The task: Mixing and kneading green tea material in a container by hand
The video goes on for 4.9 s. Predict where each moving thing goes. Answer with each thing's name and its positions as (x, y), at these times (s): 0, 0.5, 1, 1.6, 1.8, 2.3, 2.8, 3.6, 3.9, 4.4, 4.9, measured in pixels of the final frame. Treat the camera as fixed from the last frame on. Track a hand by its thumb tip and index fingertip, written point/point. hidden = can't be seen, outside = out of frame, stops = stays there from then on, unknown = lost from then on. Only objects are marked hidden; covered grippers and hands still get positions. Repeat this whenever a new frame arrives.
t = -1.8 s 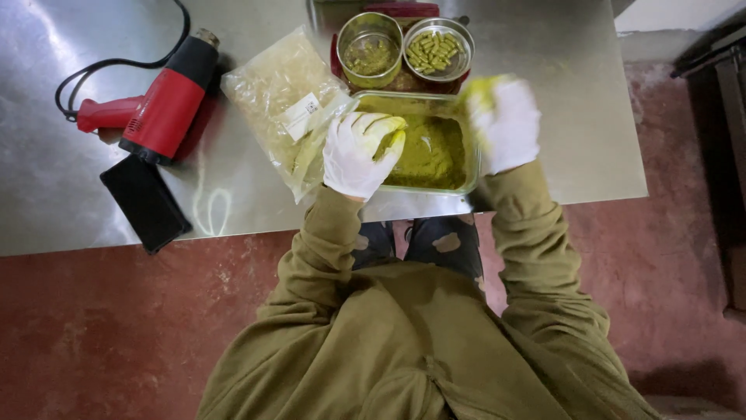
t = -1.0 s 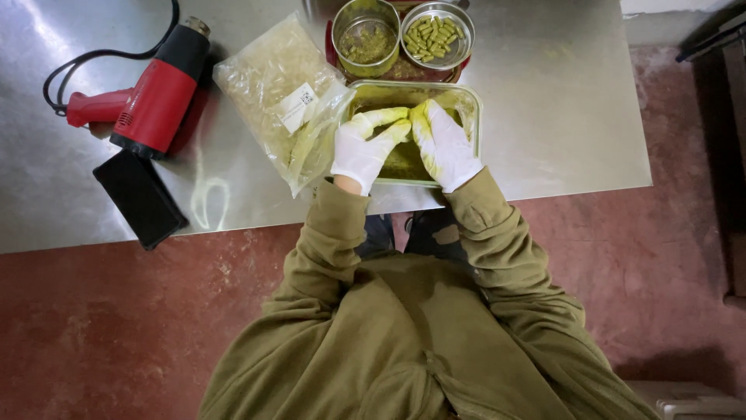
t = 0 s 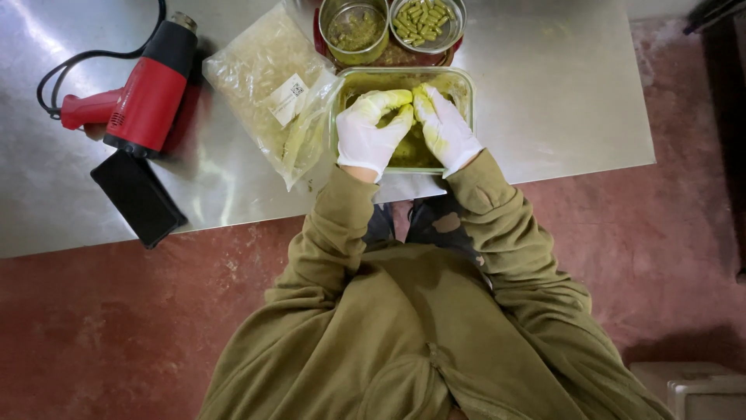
left hand: (407, 112)/(406, 95) (400, 125)/(408, 119) (428, 151)/(426, 152) (422, 106)/(423, 98) (447, 130)/(443, 121) (446, 152)/(448, 142) (438, 147)/(442, 142) (435, 147)/(437, 142) (439, 148)/(447, 142) (432, 143)/(444, 142) (435, 142)/(436, 137)
right hand: (419, 101)/(418, 87) (452, 70)/(441, 94) (469, 66)/(464, 87) (485, 65)/(471, 86) (488, 67)/(479, 87) (489, 69)/(479, 84) (489, 69)/(478, 74) (485, 70)/(481, 73) (486, 68)/(475, 82) (486, 72)/(483, 70) (475, 69)/(466, 85)

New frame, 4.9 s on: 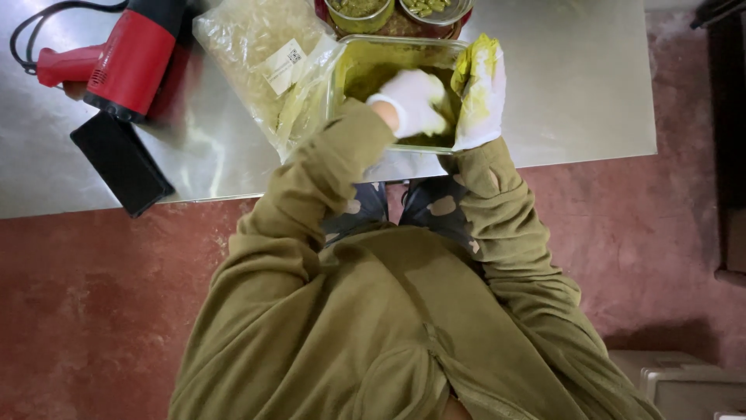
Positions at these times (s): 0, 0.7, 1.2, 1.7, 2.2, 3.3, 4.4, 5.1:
left hand: (437, 121)/(438, 116) (408, 77)/(411, 66) (408, 77)/(409, 65) (410, 77)/(410, 65) (410, 79)/(409, 69) (408, 83)/(407, 74) (407, 86)/(412, 46) (406, 99)/(412, 71)
right hand: (485, 43)/(474, 61) (434, 76)/(422, 81) (432, 70)/(423, 70) (427, 66)/(424, 81) (424, 68)/(421, 79) (415, 75)/(415, 81) (417, 75)/(410, 73) (404, 95)/(399, 81)

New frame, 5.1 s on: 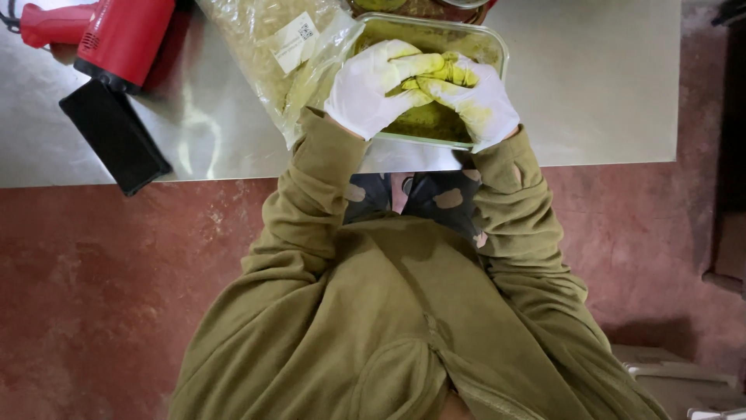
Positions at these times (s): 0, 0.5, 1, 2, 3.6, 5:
clear plastic bag of empty capsules: (281, 47) (281, 47) (281, 47) (281, 47) (281, 47) (284, 31)
left hand: (427, 90)/(436, 59) (435, 76)/(446, 51) (417, 73)/(440, 41) (437, 68)/(454, 42) (293, 85)/(276, 68) (312, 63)/(300, 76)
right hand: (426, 85)/(421, 69) (433, 76)/(435, 66) (426, 82)/(430, 61) (441, 69)/(443, 47) unknown

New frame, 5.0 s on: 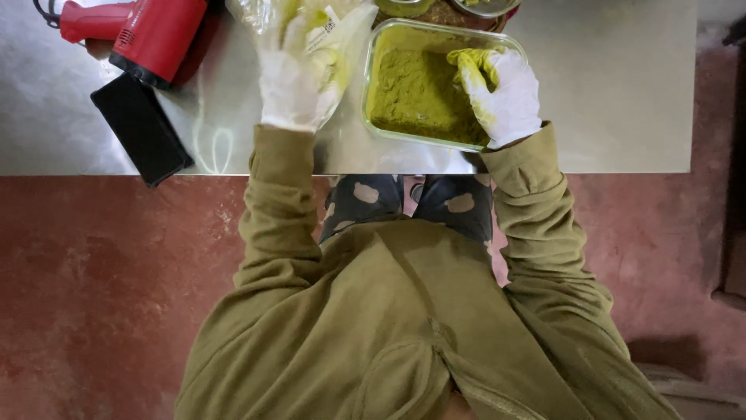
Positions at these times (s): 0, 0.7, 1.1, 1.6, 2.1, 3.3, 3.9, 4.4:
clear plastic bag of empty capsules: (312, 33) (308, 48) stops
left hand: (337, 64)/(325, 76) (424, 65)/(430, 58) unknown
right hand: (465, 64)/(455, 56) (463, 67)/(457, 55) (458, 68)/(447, 61) (441, 88)/(431, 82) (456, 89)/(458, 87) (438, 96)/(443, 102) (441, 91)/(447, 101) (454, 77)/(461, 87)

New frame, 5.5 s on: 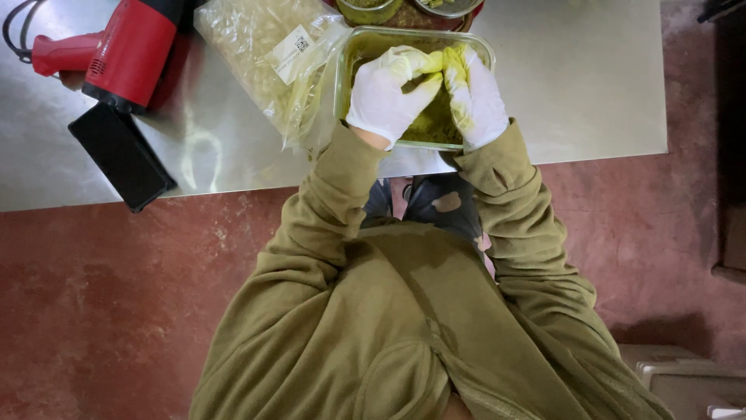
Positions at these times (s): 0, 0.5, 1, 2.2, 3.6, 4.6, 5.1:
left hand: (435, 76)/(437, 58) (435, 59)/(437, 46) (439, 73)/(444, 53) (396, 79)/(402, 75) (452, 81)/(449, 75) (446, 118)/(449, 122) (449, 119)/(448, 116)
right hand: (450, 61)/(440, 56) (451, 61)/(444, 40) (456, 56)/(437, 51) (497, 39)/(476, 69) (515, 41)/(508, 36) (510, 40)/(516, 34) (516, 44)/(514, 35)

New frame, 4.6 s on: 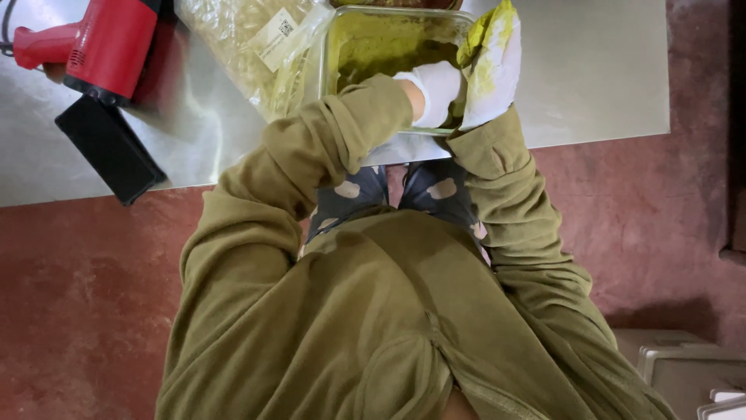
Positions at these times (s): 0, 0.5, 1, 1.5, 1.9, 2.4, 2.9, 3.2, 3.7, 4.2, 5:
left hand: (440, 104)/(443, 108) (443, 105)/(442, 102) (437, 107)/(433, 107) (429, 105)/(426, 117) (437, 100)/(439, 102) (438, 76)/(445, 64) (418, 55)/(419, 39) (420, 57)/(421, 44) (426, 59)/(424, 49) (427, 54)/(424, 41) (423, 50)/(421, 38)
right hand: (503, 20)/(511, 13) (509, 24)/(509, 14) (508, 22)/(509, 6) (505, 22)/(490, 23) (500, 21)/(483, 26) (500, 19)/(479, 41) (449, 42)/(436, 31) (446, 42)/(434, 28) (445, 41)/(432, 26) (445, 43)/(435, 43) (438, 43)/(435, 44)

